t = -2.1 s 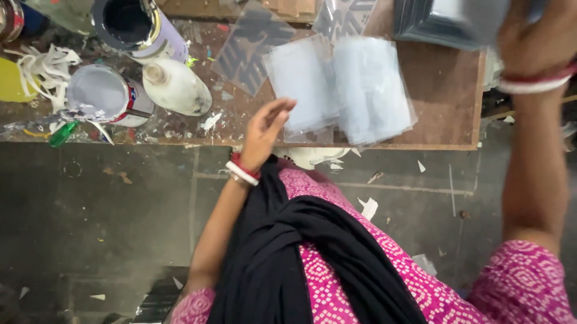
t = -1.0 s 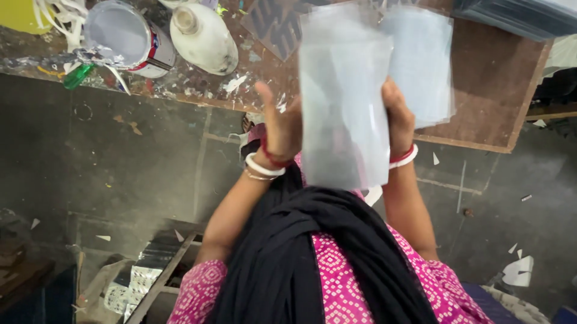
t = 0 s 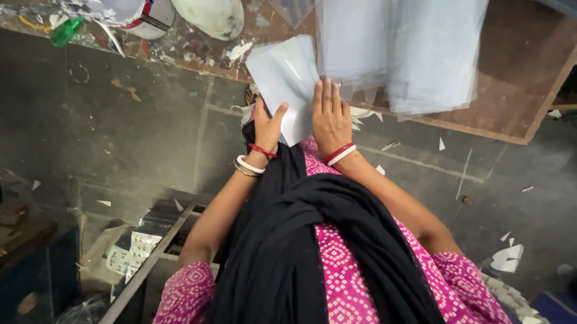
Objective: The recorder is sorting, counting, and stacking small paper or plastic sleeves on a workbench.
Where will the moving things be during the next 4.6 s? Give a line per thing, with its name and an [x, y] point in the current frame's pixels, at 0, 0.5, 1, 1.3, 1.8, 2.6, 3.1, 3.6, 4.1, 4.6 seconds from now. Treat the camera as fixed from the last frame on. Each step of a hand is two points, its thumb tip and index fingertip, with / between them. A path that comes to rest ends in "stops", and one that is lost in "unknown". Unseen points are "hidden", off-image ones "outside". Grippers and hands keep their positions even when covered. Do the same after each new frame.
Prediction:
thin bunch of clear plastic sleeves: [285, 86] [291, 85] [279, 80] [281, 81] [277, 75] [276, 74] [273, 77] [272, 79] [271, 77] [267, 78]
left hand: [286, 104]/[273, 88] [265, 90]/[282, 84] [278, 100]/[272, 88] [276, 97]/[271, 88] [280, 99]/[271, 84] [283, 104]/[275, 90] [282, 103]/[270, 87] [277, 102]/[266, 86] [265, 100]/[261, 85] [265, 101]/[258, 86]
right hand: [321, 108]/[323, 81] [326, 106]/[318, 87] [310, 102]/[318, 80] [349, 76]/[345, 64] [306, 95]/[311, 81] [287, 114]/[290, 88] [299, 100]/[296, 100] [333, 76]/[333, 74] [309, 87]/[319, 74] [309, 98]/[315, 72]

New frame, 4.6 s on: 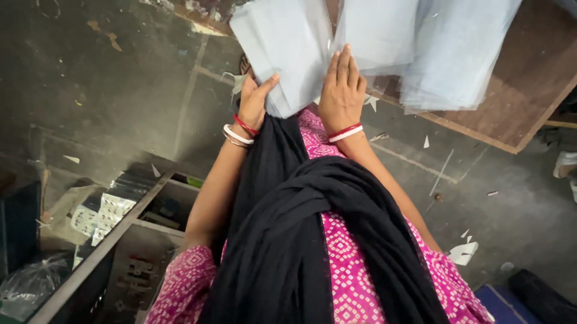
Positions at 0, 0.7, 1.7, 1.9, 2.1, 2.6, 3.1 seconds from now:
right hand: [325, 81]/[338, 53] [445, 47]/[472, 20] [395, 58]/[404, 39] [339, 73]/[341, 61] [390, 46]/[391, 42] [318, 83]/[324, 74] [316, 85]/[312, 68]

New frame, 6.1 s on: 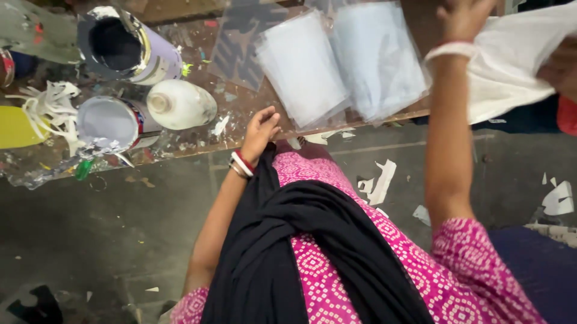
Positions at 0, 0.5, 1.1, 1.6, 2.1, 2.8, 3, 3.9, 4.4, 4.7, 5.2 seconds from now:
stack of whitish plastic sleeves: [302, 72] [302, 72] [311, 72] [317, 52] [316, 57] [267, 86] [264, 77] [259, 87] [265, 84] stops
loose pile of bluish plastic sleeves: [379, 61] [379, 61] [379, 61] [379, 61] [379, 61] [379, 61] [379, 61] [332, 73] [325, 70] [320, 68] [318, 72]
left hand: [276, 117]/[275, 108] [288, 104]/[277, 83] [281, 96]/[279, 74] [282, 101]/[285, 87] [279, 99]/[284, 89] [259, 94]/[232, 73] [255, 94]/[233, 80] [259, 102]/[249, 88] [266, 100]/[257, 87] stops
right hand: outside [318, 23]/outside [326, 82]/[341, 70] [328, 76]/[346, 53] [329, 60]/[339, 42] [284, 92]/[289, 75] [275, 93]/[280, 79] [344, 68]/[372, 59] [322, 74]/[348, 51] [311, 73]/[336, 43] [336, 63]/[355, 21]

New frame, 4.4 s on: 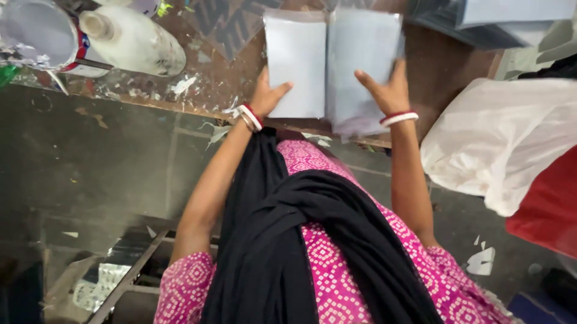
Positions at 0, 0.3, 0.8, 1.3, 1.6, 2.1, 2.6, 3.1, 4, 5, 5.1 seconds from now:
loose pile of bluish plastic sleeves: [364, 70] [368, 66] [375, 72] [363, 89] [363, 89] [363, 89] [371, 72] [368, 80] [371, 81] [357, 92] [357, 92]
left hand: [291, 83]/[283, 65] [291, 82]/[282, 64] [291, 83]/[281, 64] [289, 81]/[280, 64] [290, 81]/[280, 63] [266, 59]/[292, 66] [288, 67]/[288, 62] [291, 71]/[288, 63] [293, 70]/[290, 65] [293, 67]/[291, 60] [285, 63]/[295, 56]
right hand: [362, 73]/[390, 58] [356, 70]/[390, 48] [392, 68]/[430, 34] [423, 58]/[456, 40] [410, 69]/[435, 62] [382, 57]/[392, 40] [388, 70]/[412, 64] [388, 72]/[403, 69] [387, 75]/[422, 42] [401, 66]/[438, 68] [407, 52]/[449, 48]

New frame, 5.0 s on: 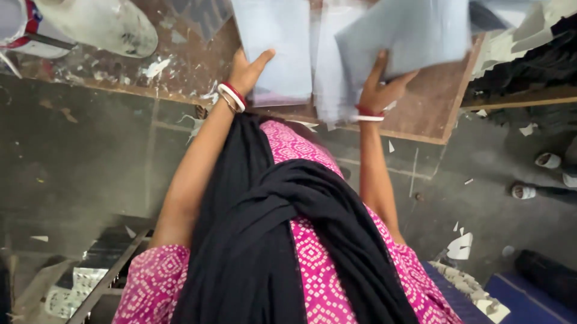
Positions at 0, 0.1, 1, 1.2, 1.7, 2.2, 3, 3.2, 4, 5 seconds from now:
stack of whitish plastic sleeves: [277, 50] [279, 47] [286, 50] [285, 52] [284, 54] [283, 54] [278, 54] [278, 52] [280, 42] [312, 52]
loose pile of bluish plastic sleeves: [335, 76] [335, 76] [355, 64] [355, 63] [356, 65] [353, 64] [357, 60] [362, 60] hidden hidden
left hand: [271, 52]/[269, 44] [262, 45]/[273, 40] [271, 52]/[270, 45] [270, 53]/[269, 44] [270, 53]/[269, 43] [268, 50]/[270, 39] [245, 39]/[258, 39] [243, 38]/[255, 35] [258, 51]/[264, 48] [277, 93]/[264, 27]
right hand: [382, 56]/[417, 61] [388, 41]/[429, 40] [378, 47]/[397, 51] [379, 46]/[387, 54] [373, 47]/[385, 54] [357, 68]/[370, 54] [363, 65]/[377, 38] [372, 60]/[386, 34] [321, 38]/[313, 51] [311, 92]/[316, 56]

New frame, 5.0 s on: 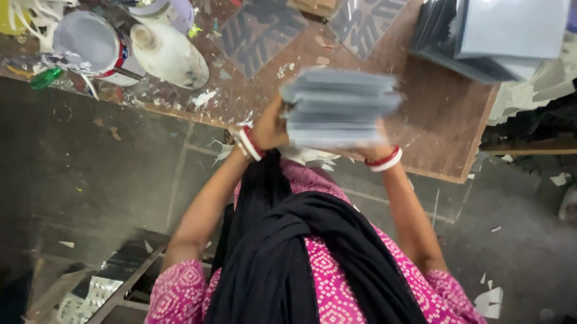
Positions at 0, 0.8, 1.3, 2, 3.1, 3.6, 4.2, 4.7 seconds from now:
stack of whitish plastic sleeves: [338, 108] [325, 90] [321, 104] [346, 39] outside stops
batch of pale blue plastic sleeves: [512, 27] [512, 27] [512, 27] [512, 27] [512, 27] [512, 27] outside outside
left hand: [305, 139]/[298, 86] [314, 130]/[289, 75] [313, 104]/[307, 95] [324, 77]/[312, 38] outside [400, 95]/[397, 79] [516, 62]/[490, 47] [522, 59]/[501, 41]
right hand: [333, 139]/[339, 110] [322, 124]/[344, 83] [337, 101]/[333, 102] [352, 71]/[360, 46] [409, 22]/[403, 9] [501, 97]/[487, 89] [502, 95]/[479, 87] [538, 98]/[491, 94]

